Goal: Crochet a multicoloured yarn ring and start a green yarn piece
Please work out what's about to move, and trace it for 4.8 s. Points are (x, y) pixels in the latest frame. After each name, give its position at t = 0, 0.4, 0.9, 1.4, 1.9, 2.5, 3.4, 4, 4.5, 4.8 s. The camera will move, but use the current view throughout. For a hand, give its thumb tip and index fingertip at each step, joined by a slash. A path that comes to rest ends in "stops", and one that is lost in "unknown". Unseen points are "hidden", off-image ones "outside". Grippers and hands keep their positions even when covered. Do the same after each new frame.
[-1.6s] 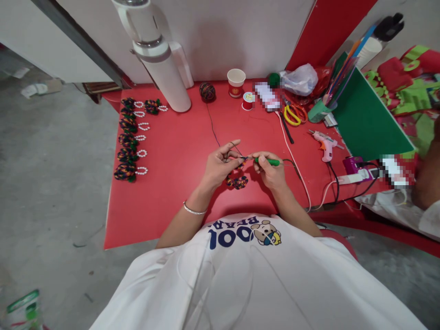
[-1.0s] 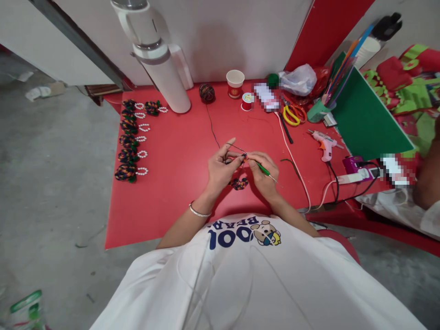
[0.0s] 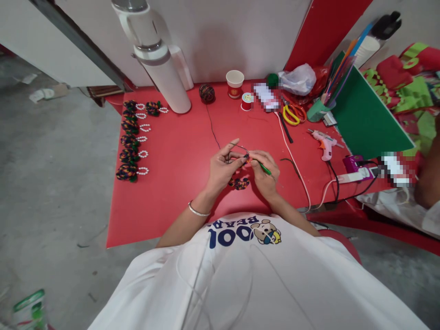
green-handled crochet hook: (264, 168) (267, 162) (273, 159) (276, 159) (276, 158) (274, 161) (273, 163) (266, 177) (280, 163) (272, 161)
left hand: (249, 159)/(240, 139) (249, 163)/(244, 145) (246, 169)/(248, 150) (244, 169)/(247, 152) (242, 169)/(246, 150) (243, 165)/(243, 148) (244, 161)/(241, 146) (248, 158)/(244, 145) (246, 165)/(246, 152) (251, 163)/(250, 148)
right hand: (251, 161)/(246, 156) (260, 158)/(250, 157) (263, 160)/(255, 162) (264, 162)/(258, 165) (264, 160)/(258, 164) (257, 161)/(252, 164) (255, 161)/(251, 162) (247, 172)/(246, 165) (264, 163)/(257, 165) (261, 158)/(252, 157)

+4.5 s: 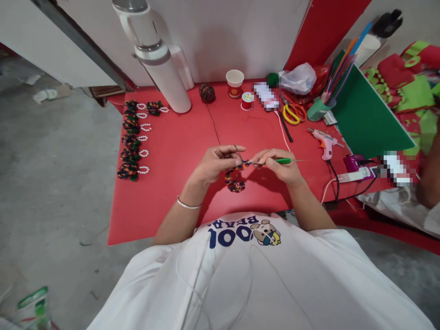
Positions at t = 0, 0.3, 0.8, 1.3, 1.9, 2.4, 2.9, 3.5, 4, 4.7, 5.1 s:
green-handled crochet hook: (279, 161) (271, 160) (271, 161) (270, 165) (270, 172) (264, 173) (275, 168) (283, 166) (276, 162) (275, 169) (281, 167)
left hand: (245, 163)/(245, 151) (251, 161)/(249, 147) (252, 161)/(248, 144) (252, 156)/(246, 142) (254, 159)/(247, 138) (254, 154)/(247, 136) (250, 161)/(247, 143) (249, 166)/(249, 149) (251, 165)/(252, 146) (249, 163)/(249, 148) (245, 164)/(247, 151)
right hand: (263, 162)/(256, 164) (260, 157)/(251, 156) (259, 158)/(251, 156) (257, 161)/(250, 158) (252, 168)/(248, 161) (249, 166)/(247, 157) (256, 170)/(251, 161) (262, 170)/(255, 165) (265, 162)/(255, 161) (256, 171)/(251, 163) (260, 171)/(256, 165)

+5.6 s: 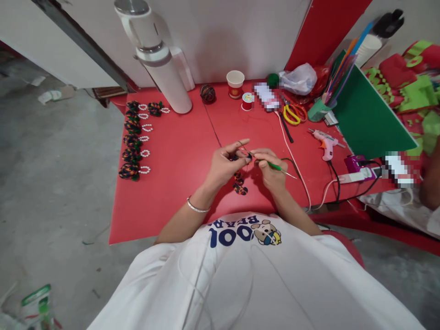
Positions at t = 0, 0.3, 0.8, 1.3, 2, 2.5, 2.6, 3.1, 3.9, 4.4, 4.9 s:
green-handled crochet hook: (272, 165) (269, 172) (277, 156) (268, 169) (280, 155) (270, 155) (270, 156) (267, 173) (280, 166) (264, 171) (277, 164)
left hand: (253, 161)/(250, 142) (259, 162)/(252, 139) (248, 163)/(246, 147) (243, 155)/(240, 141) (244, 166)/(246, 154) (246, 159)/(245, 144) (248, 158)/(245, 143) (250, 157)/(247, 145) (242, 163)/(244, 149) (249, 157)/(246, 139) (242, 163)/(245, 147)
right hand: (258, 161)/(251, 156) (255, 163)/(250, 156) (265, 161)/(256, 159) (249, 167)/(244, 164) (264, 159)/(256, 162) (258, 154)/(249, 152) (259, 154)/(249, 153) (249, 167)/(245, 159) (261, 169)/(255, 164) (249, 165)/(246, 158) (259, 168)/(253, 161)

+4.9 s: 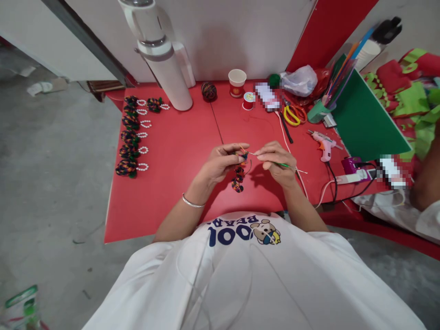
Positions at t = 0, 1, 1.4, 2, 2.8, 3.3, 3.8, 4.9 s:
green-handled crochet hook: (280, 164) (271, 167) (272, 153) (271, 163) (275, 156) (273, 159) (266, 173) (263, 170)
left hand: (245, 162)/(247, 147) (253, 158)/(249, 140) (249, 162)/(248, 147) (244, 155)/(242, 141) (244, 155)/(243, 142) (240, 153)/(241, 141) (246, 156)/(244, 145) (247, 153)/(243, 134)
right hand: (262, 167)/(256, 160) (254, 162)/(250, 157) (267, 151)/(255, 153) (250, 163)/(246, 160) (261, 151)/(252, 152) (257, 153)/(249, 153) (245, 170)/(244, 162) (247, 164)/(246, 154)

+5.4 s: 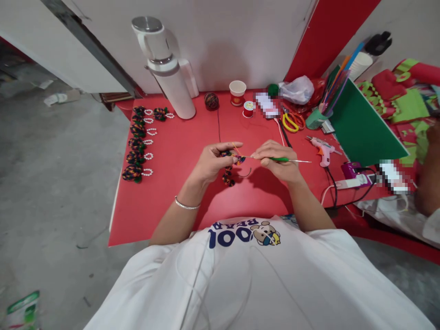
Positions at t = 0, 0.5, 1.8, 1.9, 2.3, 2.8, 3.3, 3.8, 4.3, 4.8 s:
green-handled crochet hook: (279, 159) (280, 161) (268, 168) (269, 166) (275, 166) (264, 169) (272, 158) (265, 174) (274, 168) (260, 175)
left hand: (241, 162)/(242, 146) (235, 166)/(244, 152) (249, 156)/(244, 143) (247, 159)/(244, 146) (239, 166)/(242, 153) (247, 158)/(242, 142) (244, 166)/(243, 152) (242, 159)/(239, 148) (241, 168)/(240, 157) (248, 160)/(242, 147)
right hand: (258, 163)/(253, 159) (261, 164)/(255, 163) (256, 164)/(250, 157) (258, 164)/(252, 157) (256, 170)/(254, 163) (247, 165)/(242, 158) (259, 165)/(251, 164) (245, 172)/(240, 168) (254, 168)/(248, 167) (244, 168)/(241, 161)

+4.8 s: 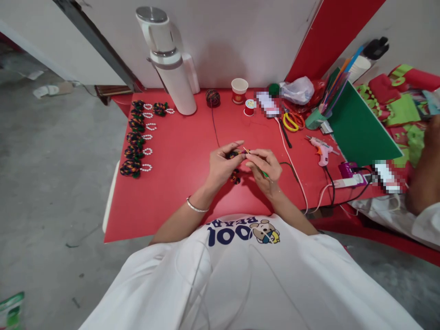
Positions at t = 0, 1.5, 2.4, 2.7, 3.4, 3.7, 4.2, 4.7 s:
green-handled crochet hook: (263, 171) (267, 166) (279, 166) (283, 163) (266, 171) (275, 155) (277, 157) (269, 180)
left hand: (251, 156)/(245, 144) (249, 163)/(251, 150) (247, 161)/(247, 150) (244, 163)/(247, 153) (255, 158)/(250, 144) (253, 165)/(252, 149) (245, 161)/(244, 148) (251, 159)/(251, 147)
right hand: (247, 164)/(244, 158) (254, 162)/(249, 159) (260, 170)/(256, 162) (263, 171)/(259, 163) (251, 163)/(248, 157) (270, 155)/(257, 157) (258, 163)/(254, 162) (248, 177)/(247, 169)

